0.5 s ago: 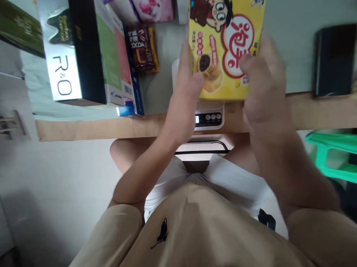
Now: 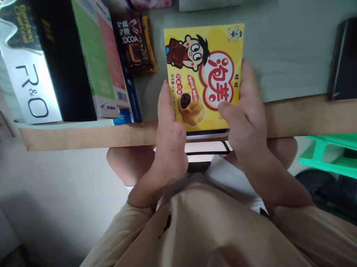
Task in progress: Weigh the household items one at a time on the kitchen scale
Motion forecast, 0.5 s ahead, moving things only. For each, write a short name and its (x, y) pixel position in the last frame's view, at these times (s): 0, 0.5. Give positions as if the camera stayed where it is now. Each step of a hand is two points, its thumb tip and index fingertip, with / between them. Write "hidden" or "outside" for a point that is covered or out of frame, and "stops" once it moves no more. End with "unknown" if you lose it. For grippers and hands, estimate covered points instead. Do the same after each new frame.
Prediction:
right hand: (216, 105)/(232, 58) (264, 81)/(257, 70)

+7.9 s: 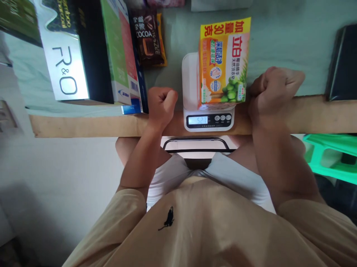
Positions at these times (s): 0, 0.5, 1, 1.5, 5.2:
orange laundry soap pack: (224, 64) (224, 64) (222, 66) (194, 13) (179, 21)
left hand: (180, 85)/(160, 108) (177, 89)/(167, 109) unknown
right hand: (263, 77)/(265, 93) (261, 80)/(250, 87) (212, 105)/(245, 34) (195, 84)/outside unknown

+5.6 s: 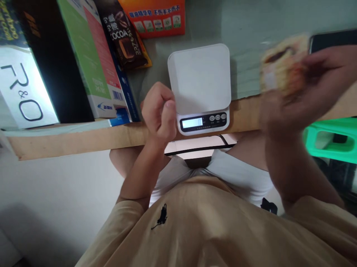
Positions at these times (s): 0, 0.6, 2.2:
small clear-wrapped pastry: (284, 68) (200, 75) (200, 83)
left hand: (176, 101)/(175, 111) (197, 121)/(194, 61) (155, 100)/(145, 119)
right hand: (254, 91)/(273, 62) (190, 97)/(193, 82) (245, 62)/(258, 88)

